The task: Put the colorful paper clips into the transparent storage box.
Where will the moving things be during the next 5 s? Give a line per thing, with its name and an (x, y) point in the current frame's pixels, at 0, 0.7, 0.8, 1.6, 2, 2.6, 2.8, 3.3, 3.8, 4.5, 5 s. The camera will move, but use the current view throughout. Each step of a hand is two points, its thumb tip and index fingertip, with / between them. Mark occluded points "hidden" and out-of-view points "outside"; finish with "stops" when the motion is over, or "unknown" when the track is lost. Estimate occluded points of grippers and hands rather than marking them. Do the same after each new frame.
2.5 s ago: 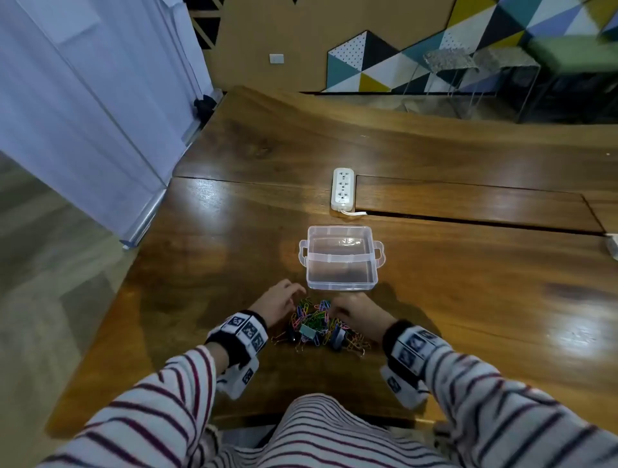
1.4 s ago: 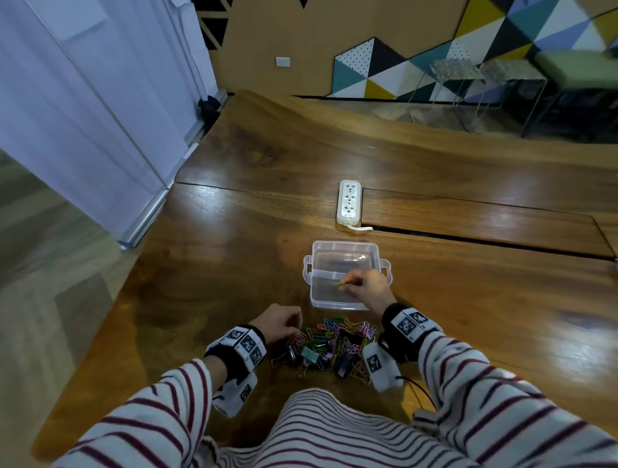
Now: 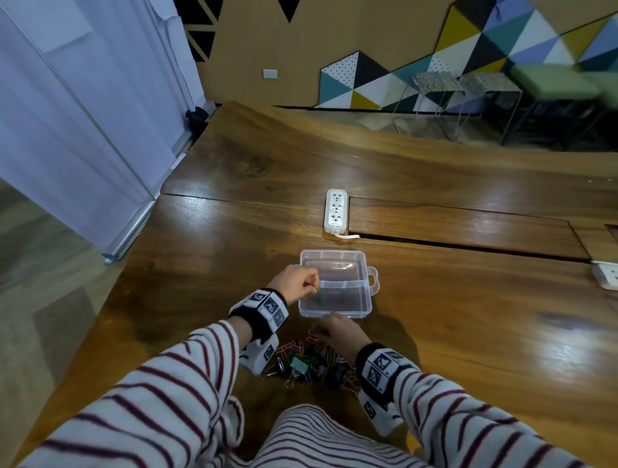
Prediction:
blue paper clip: hidden (324, 329) (326, 328) (319, 297) (319, 297) (319, 297) (319, 297) hidden hidden hidden hidden
yellow paper clip: hidden hidden hidden hidden (282, 308) (307, 288) hidden hidden hidden hidden hidden
green paper clip: hidden hidden hidden hidden hidden hidden hidden hidden hidden (285, 334) (317, 293)
left hand: (314, 289)/(316, 288) (281, 341)/(286, 328) (283, 347)/(289, 328) (282, 347)/(289, 342) (289, 301)/(291, 298) (306, 281)/(311, 280) (281, 307)/(288, 305) (286, 354)/(290, 338) (286, 353)/(290, 348) (282, 326)/(285, 325) (309, 289)/(315, 287)
right hand: (317, 331)/(313, 325) (326, 316)/(328, 315) (328, 314)/(329, 311) (310, 347)/(301, 333) (302, 348)/(294, 340) (309, 343)/(303, 339) (307, 343)/(302, 338) (323, 291)/(322, 286) (322, 329)/(314, 320) (326, 331)/(323, 331) (335, 335)/(333, 333)

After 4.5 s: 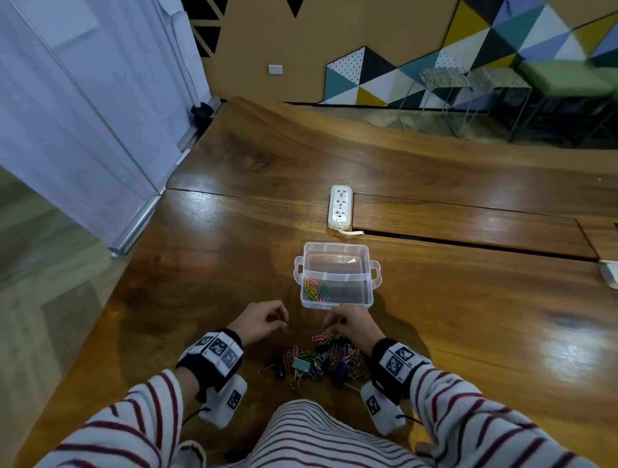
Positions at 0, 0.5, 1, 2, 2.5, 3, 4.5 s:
green paper clip: (288, 329) (321, 290) hidden hidden hidden hidden hidden
left hand: (285, 322)/(288, 320) (312, 285)/(318, 283) (277, 347)/(291, 337) (290, 354)/(294, 346) (284, 346)/(291, 339) (301, 300)/(305, 294) (333, 346)/(332, 324)
right hand: (329, 327)/(326, 327) (338, 331)/(336, 330) (327, 292)/(325, 279) (319, 353)/(311, 337) (324, 335)/(321, 332) (306, 342)/(302, 335) (347, 320)/(340, 319)

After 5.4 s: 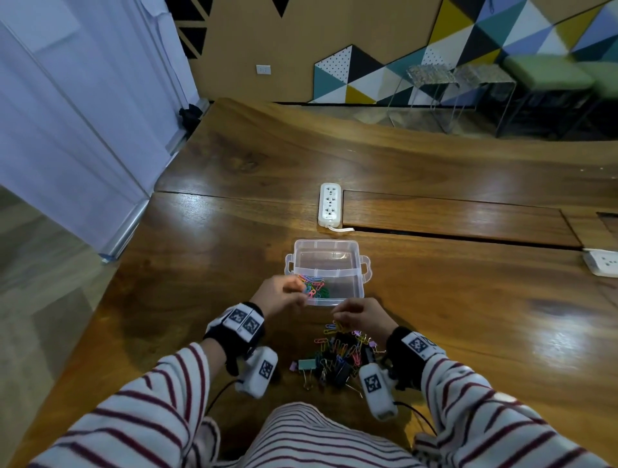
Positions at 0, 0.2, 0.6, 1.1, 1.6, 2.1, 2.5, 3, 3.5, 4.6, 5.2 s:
small bunch of yellow paper clips: (334, 313) (338, 297) (332, 276) hidden hidden hidden hidden hidden hidden hidden hidden
left hand: (306, 298)/(306, 295) (302, 281)/(304, 278) (293, 286)/(302, 284) (321, 348)/(332, 312) (322, 341)/(323, 335) (306, 318)/(308, 314) (307, 271)/(311, 274) (314, 337)/(321, 321) (315, 353)/(322, 342) (325, 304)/(331, 298) (289, 287)/(298, 284)
right hand: (337, 315)/(333, 315) (339, 298)/(338, 296) (328, 268)/(328, 266) (325, 271)/(324, 268) (350, 306)/(344, 307) (346, 323)/(342, 319) (342, 331)/(342, 324) (336, 277)/(333, 276) (347, 348)/(324, 328) (363, 308)/(365, 306) (328, 281)/(322, 277)

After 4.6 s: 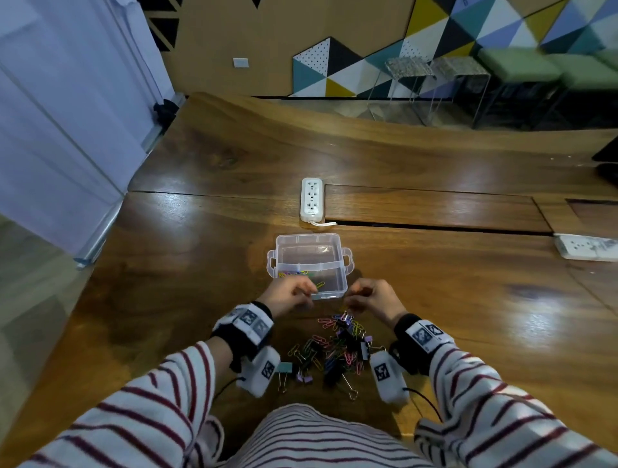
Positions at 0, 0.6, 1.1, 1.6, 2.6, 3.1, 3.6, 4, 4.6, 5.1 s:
pink paper clip: hidden hidden hidden hidden hidden (341, 285) (318, 263) hidden hidden hidden
left hand: (309, 300)/(315, 293) (272, 284)/(281, 281) (291, 344)/(301, 324) (302, 329)/(305, 324) (314, 314)/(324, 301) (301, 288)/(306, 289) (269, 262)/(280, 258) (297, 333)/(304, 331) (287, 343)/(289, 333) (302, 341)/(307, 327)
right hand: (347, 301)/(348, 300) (311, 277)/(305, 272) (334, 313)/(328, 300) (344, 315)/(336, 313) (335, 320)/(327, 312) (343, 292)/(341, 286) (319, 264)/(317, 260) (337, 297)/(328, 295) (333, 336)/(333, 324) (336, 321)/(337, 316)

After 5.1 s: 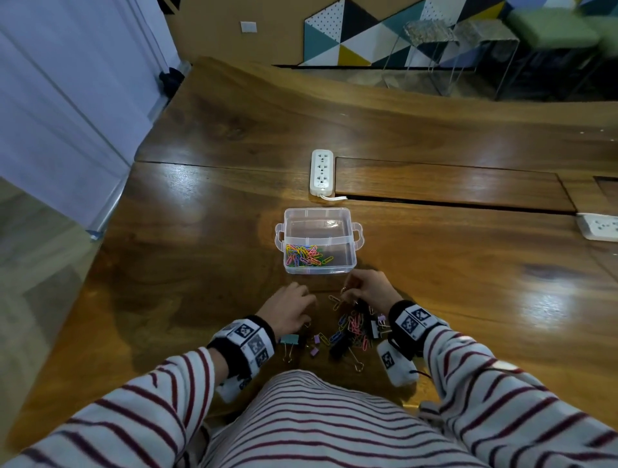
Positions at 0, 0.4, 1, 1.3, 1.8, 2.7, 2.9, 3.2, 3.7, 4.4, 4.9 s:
pink paper clip: hidden hidden hidden (350, 298) (325, 251) hidden hidden hidden hidden hidden hidden
orange paper clip: hidden hidden hidden hidden hidden hidden hidden hidden hidden (326, 298) (333, 269)
left hand: (309, 314)/(315, 301) (330, 345)/(350, 319) (326, 326)/(331, 320) (309, 273)/(314, 269) (282, 256)/(296, 251) (278, 316)/(291, 299) (279, 317)/(286, 309) (292, 327)/(302, 301) (292, 321)/(302, 303) (291, 293)/(297, 289) (286, 307)/(300, 296)
right hand: (344, 296)/(345, 291) (350, 317)/(341, 304) (360, 309)/(354, 311) (359, 302)/(353, 294) (333, 254)/(329, 246) (318, 325)/(317, 314) (327, 320)/(324, 316) (338, 303)/(328, 290) (331, 301)/(328, 290) (335, 298)/(334, 295) (334, 275)/(337, 272)

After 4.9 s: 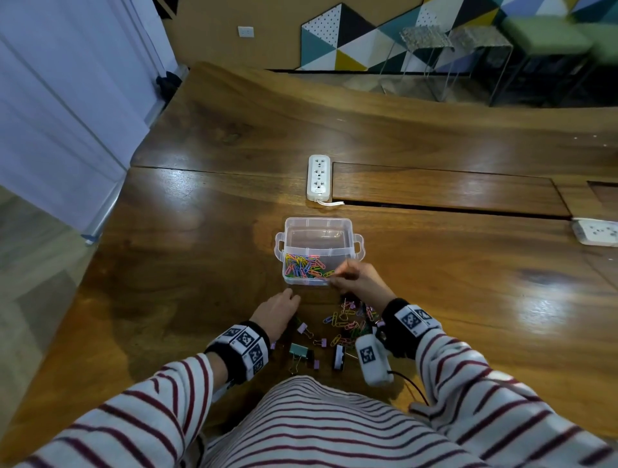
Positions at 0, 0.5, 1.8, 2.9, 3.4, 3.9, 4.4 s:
left hand: (283, 314)/(297, 302) (287, 314)/(297, 307) (279, 335)/(285, 326) (333, 328)/(333, 309) (312, 272)/(312, 270) (302, 258)/(312, 258) (329, 336)/(339, 312)
right hand: (331, 282)/(334, 279) (342, 280)/(334, 278) (349, 310)/(347, 307) (358, 318)/(354, 313) (340, 317)/(337, 312) (341, 270)/(338, 268) (357, 306)/(351, 307)

